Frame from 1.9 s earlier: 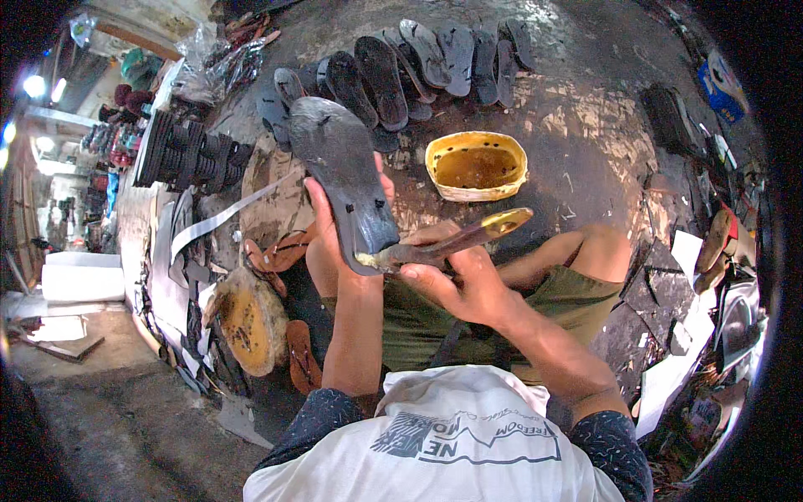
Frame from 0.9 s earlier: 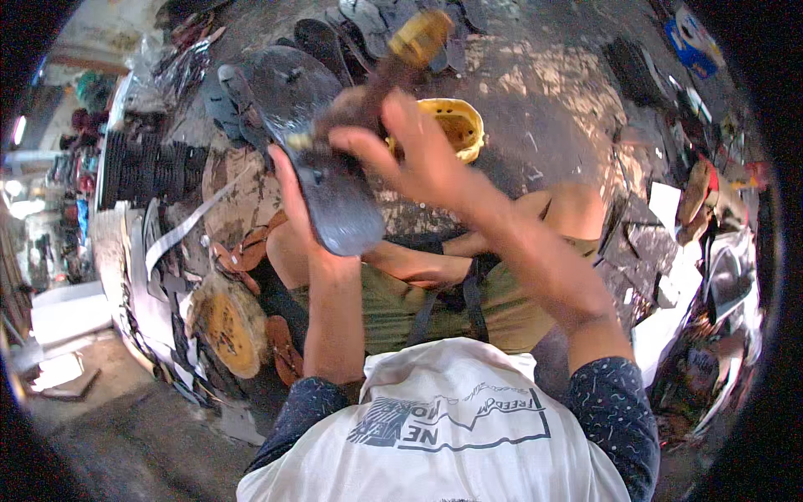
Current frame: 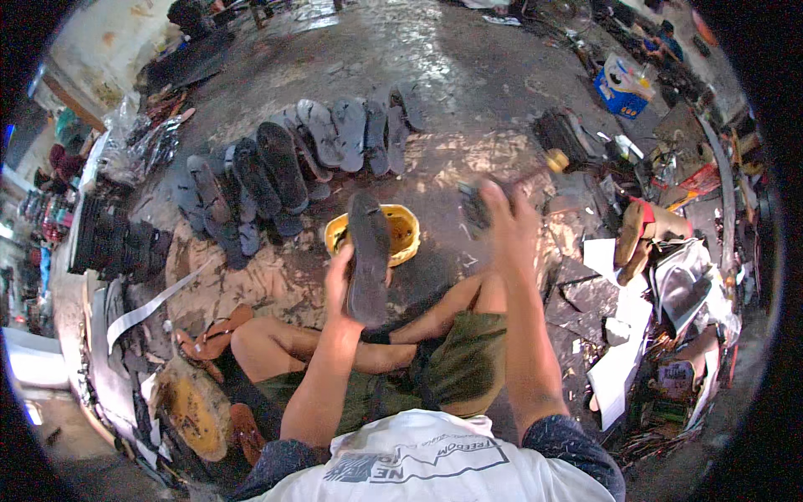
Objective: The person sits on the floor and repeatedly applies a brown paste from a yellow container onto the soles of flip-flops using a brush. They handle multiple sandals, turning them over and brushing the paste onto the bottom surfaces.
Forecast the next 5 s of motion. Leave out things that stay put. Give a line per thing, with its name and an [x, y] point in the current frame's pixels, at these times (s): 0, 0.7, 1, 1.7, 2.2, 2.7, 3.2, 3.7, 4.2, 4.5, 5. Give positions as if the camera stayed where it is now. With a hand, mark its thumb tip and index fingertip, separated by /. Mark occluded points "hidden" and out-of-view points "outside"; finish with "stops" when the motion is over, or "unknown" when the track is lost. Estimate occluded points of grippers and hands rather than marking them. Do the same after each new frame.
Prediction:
brush with yellow-tipped handle: [508, 187] [548, 180] [417, 186] [456, 194] [278, 240] [332, 207] [314, 296] [314, 188] [322, 259] [365, 299] [399, 289]
flip-flop with dark sole: [368, 257] [409, 128] stops
brown flip-flop with dark sole and thin straps: [223, 331] [223, 331] [215, 339] [235, 367] [268, 318] [283, 323] [271, 303] [280, 311] [298, 293] [276, 255] [328, 239]
left hand: [346, 241]/[372, 234] [173, 333]/[192, 331] [226, 330]/[229, 331] [254, 376]/[238, 358] [243, 323]/[271, 294] [260, 346]/[256, 301] [249, 329]/[259, 290] [258, 333]/[261, 291] [262, 291]/[291, 258] [259, 260]/[277, 231] [255, 299]/[294, 273]
right hand: [483, 184]/[486, 182] [532, 206]/[536, 174] [411, 198]/[418, 187] [463, 193]/[462, 182] [272, 280]/[276, 253] [302, 233]/[313, 204] [289, 306]/[295, 278] [282, 241]/[284, 214] [312, 275]/[304, 248] [367, 296]/[342, 286] [409, 267]/[367, 271]

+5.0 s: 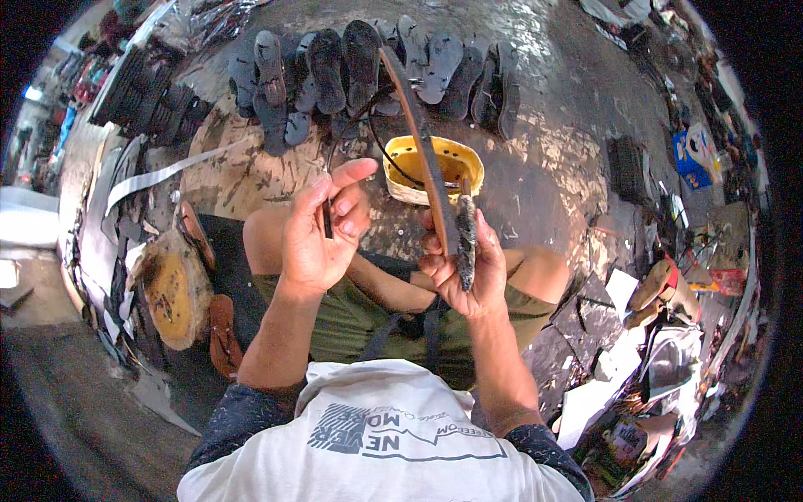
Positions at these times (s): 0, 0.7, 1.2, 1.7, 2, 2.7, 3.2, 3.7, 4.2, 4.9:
brush with yellow-tipped handle: [465, 232] [508, 255] [496, 239] [489, 230] [485, 232] [438, 232] [444, 93] [471, 178] [408, 143] [408, 248]
brown flip-flop with dark sole and thin straps: [420, 151] [451, 147] [462, 145] [444, 149] [442, 151] [361, 162] [350, 181] [348, 154] [359, 161] [336, 143]
left hand: [318, 178]/[371, 168] [415, 169]/[431, 166] [425, 184]/[424, 158] [420, 193]/[416, 179] [424, 205]/[425, 190] [320, 184]/[386, 158] [307, 183]/[359, 161] [313, 148]/[358, 130] [313, 149]/[353, 129] [299, 142]/[343, 122]
right hand: [485, 216]/[441, 201] [522, 231]/[463, 206] [514, 230]/[461, 208] [505, 232]/[466, 213] [498, 231]/[462, 218] [430, 247]/[415, 226] [401, 131]/[413, 108] [396, 206]/[405, 181] [366, 210]/[378, 173] [383, 256]/[384, 228]

